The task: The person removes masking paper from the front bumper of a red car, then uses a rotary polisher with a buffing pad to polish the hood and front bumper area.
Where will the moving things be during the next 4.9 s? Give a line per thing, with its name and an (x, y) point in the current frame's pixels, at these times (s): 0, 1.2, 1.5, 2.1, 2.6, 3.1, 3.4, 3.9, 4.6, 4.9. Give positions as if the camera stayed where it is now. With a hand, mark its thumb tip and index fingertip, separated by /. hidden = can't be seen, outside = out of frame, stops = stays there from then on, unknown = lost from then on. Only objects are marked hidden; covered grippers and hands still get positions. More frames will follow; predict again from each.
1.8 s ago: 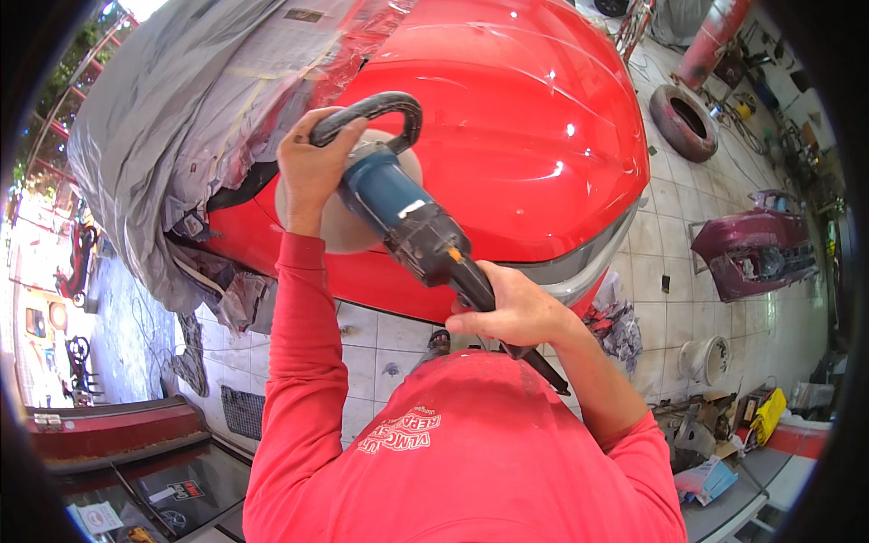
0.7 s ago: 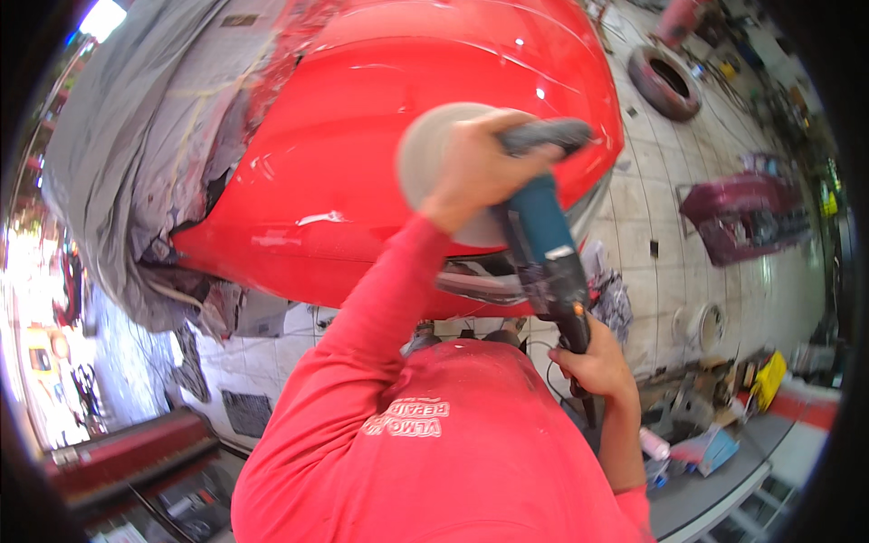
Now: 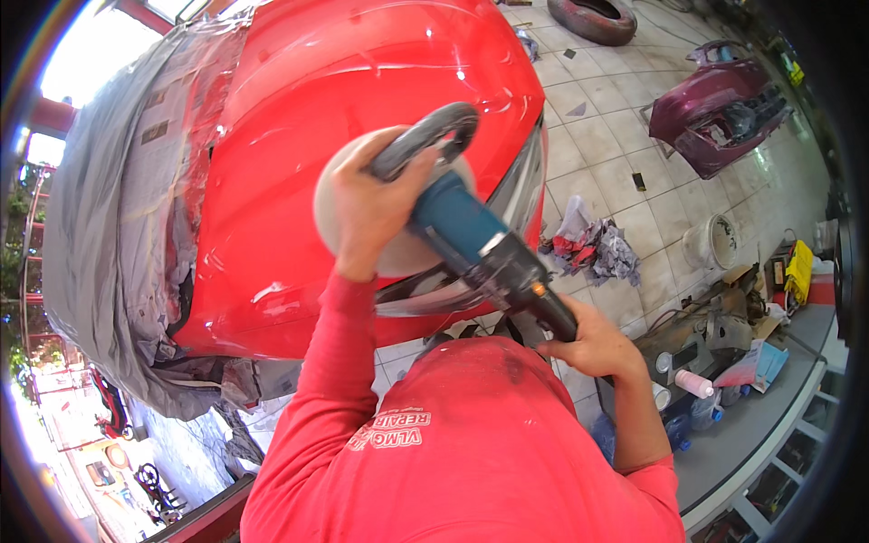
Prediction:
blue and black rotary polisher with buffing pad: (462, 228) (571, 204) (441, 229) (261, 284) (231, 315) (241, 263) (227, 322) (246, 206) (249, 89) (252, 64)
left hand: (434, 151)/(412, 132) (574, 132)/(551, 113) (394, 159)/(374, 145) (187, 266)/(176, 260) (171, 309)/(158, 305) (173, 253)/(169, 249) (172, 321)/(156, 319) (180, 188)/(179, 181) (199, 76)/(207, 77) (205, 55)/(213, 55)
right hand: (542, 350)/(539, 309) (632, 315)/(620, 284) (549, 337)/(532, 301) (400, 315)/(394, 297) (345, 324)/(338, 304) (360, 283)/(355, 269) (332, 329)/(330, 306) (361, 221)/(354, 205) (336, 60)/(335, 54) (328, 30)/(328, 29)

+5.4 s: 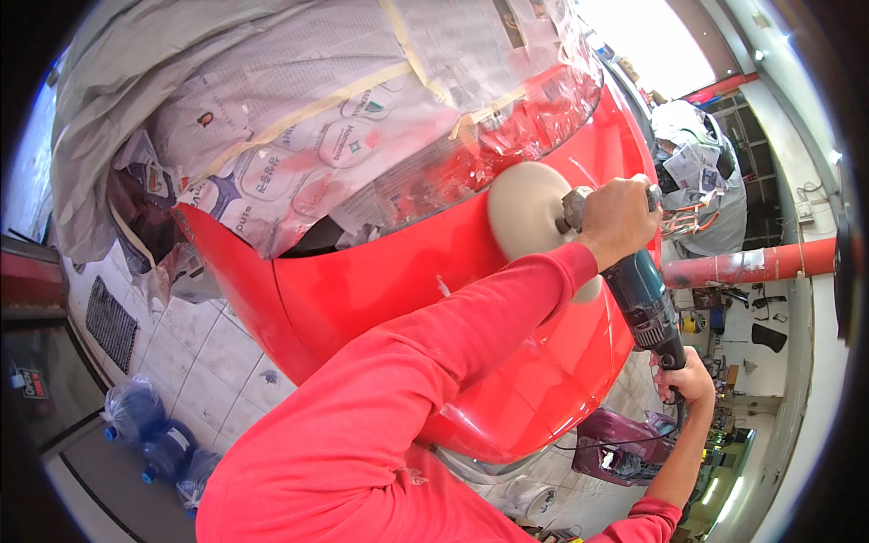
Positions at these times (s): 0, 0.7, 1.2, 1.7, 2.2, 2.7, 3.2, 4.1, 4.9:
blue and black rotary polisher with buffing pad: (633, 281) (646, 213) (642, 246) (648, 194) (643, 251) (647, 197) (642, 253) (646, 262) (644, 261)
left hand: (656, 210)/(642, 200) (668, 167)/(661, 154) (663, 187)/(655, 179) (671, 157)/(663, 145) (665, 191)/(656, 184) (668, 160)/(666, 148) (665, 196)/(657, 187) (660, 197)/(652, 184) (658, 190)/(652, 179)
right hand: (662, 381)/(657, 366) (661, 309)/(657, 299) (658, 336)/(654, 324) (661, 286)/(657, 278) (661, 333)/(654, 323) (656, 287)/(653, 278) (659, 338)/(654, 326) (674, 355)/(669, 343) (682, 366)/(676, 354)

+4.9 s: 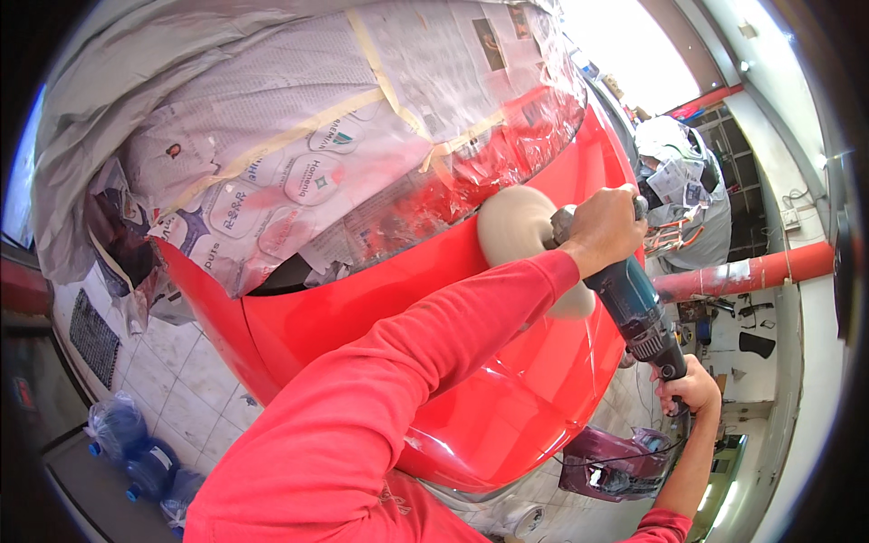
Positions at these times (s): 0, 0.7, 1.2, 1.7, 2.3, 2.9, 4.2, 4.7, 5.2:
blue and black rotary polisher with buffing pad: (625, 291) (634, 243) (595, 324) (486, 403) (578, 461) (531, 412) (594, 442) (524, 357) (589, 414)
left hand: (640, 218)/(635, 206) (652, 193)/(647, 181) (619, 258)/(613, 238) (544, 326)/(533, 291) (625, 447)/(619, 424) (590, 344)/(572, 322) (637, 421)/(629, 397) (581, 269)/(548, 249) (636, 376)/(621, 355)
right hand: (665, 393)/(659, 381) (662, 344)/(658, 336) (626, 428)/(622, 413) (467, 517)/(470, 482) (508, 530)/(513, 503) (446, 512)/(451, 476) (519, 508)/(525, 503) (462, 477)/(474, 439) (516, 498)/(526, 477)

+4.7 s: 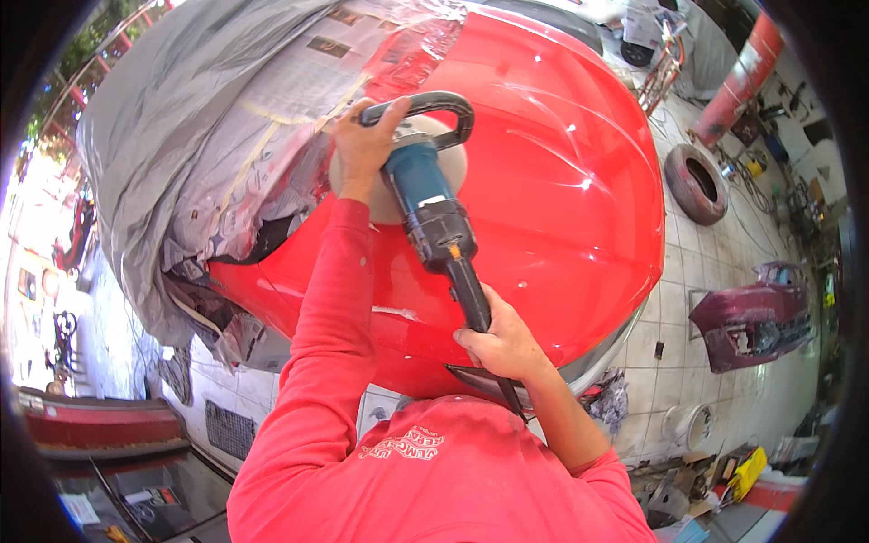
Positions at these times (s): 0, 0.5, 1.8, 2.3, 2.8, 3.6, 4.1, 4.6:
blue and black rotary polisher with buffing pad: (420, 185) (591, 220) (524, 213) (673, 278) (560, 231) (547, 257) (648, 289) (448, 213)
left hand: (409, 102)/(390, 113) (615, 155)/(588, 149) (529, 130)/(505, 132) (709, 244)/(691, 225) (587, 163)/(553, 152) (549, 174)/(542, 167) (687, 250)/(665, 226) (431, 132)/(407, 137)
right hand: (461, 334)/(459, 291) (571, 357)/(577, 330) (517, 363)/(520, 323) (629, 378)/(631, 370) (540, 376)/(548, 342) (541, 408)/(546, 373) (605, 405)/(610, 401) (514, 356)/(516, 326)

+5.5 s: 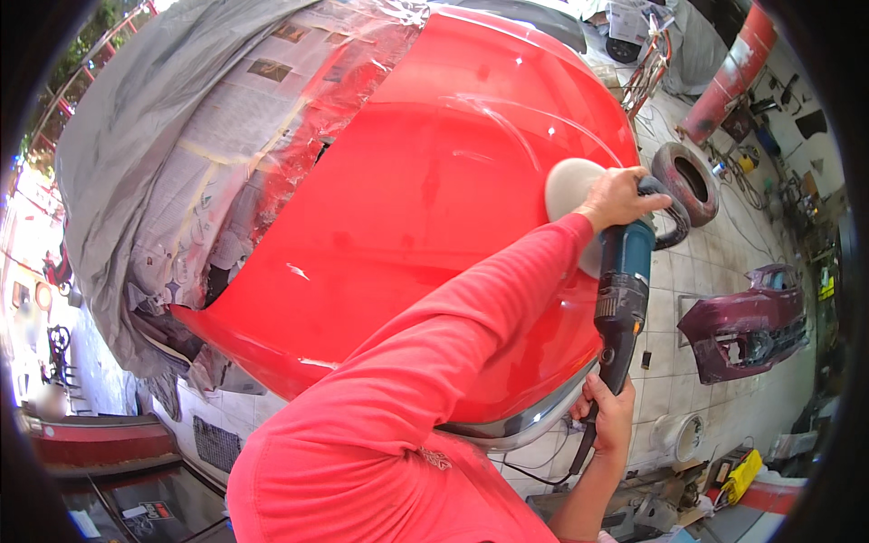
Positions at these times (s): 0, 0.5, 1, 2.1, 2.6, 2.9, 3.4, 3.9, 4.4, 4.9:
blue and black rotary polisher with buffing pad: (626, 252) (471, 175) (477, 175) (413, 153) (578, 216) (648, 293) (485, 229) (387, 250) (630, 325) (525, 298)
left hand: (667, 204)/(643, 188) (479, 94)/(467, 97) (485, 96)/(470, 102) (394, 81)/(388, 89) (587, 142)/(567, 140) (690, 250)/(668, 229) (494, 141)/(470, 142) (361, 152)/(346, 163) (679, 277)/(664, 248) (559, 214)/(535, 198)
right hand: (591, 374)/(597, 375) (478, 317)/(491, 300) (493, 319)/(504, 301) (429, 297)/(443, 269) (560, 360)/(564, 338) (603, 413)/(608, 407) (478, 385)/(485, 352) (427, 406)/(426, 367) (573, 443)/(581, 429) (497, 436)/(510, 408)

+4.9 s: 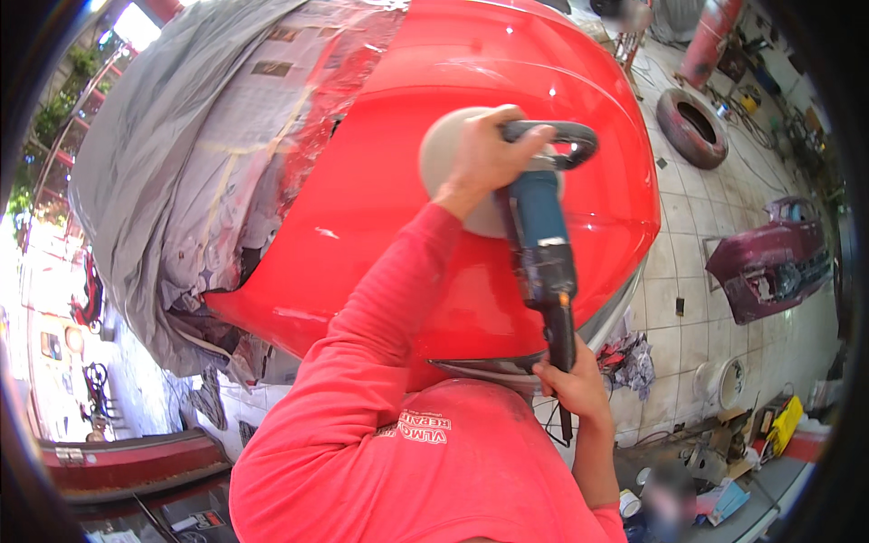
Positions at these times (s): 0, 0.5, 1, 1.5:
blue and black rotary polisher with buffing pad: (536, 217) (356, 211) (622, 235) (587, 218)
left hand: (549, 132)/(526, 126) (315, 131)/(310, 146) (655, 171)/(631, 160) (621, 145)/(597, 136)
right hand: (536, 367)/(544, 337) (426, 355)/(425, 321) (589, 376)/(595, 359) (578, 360)/(588, 353)

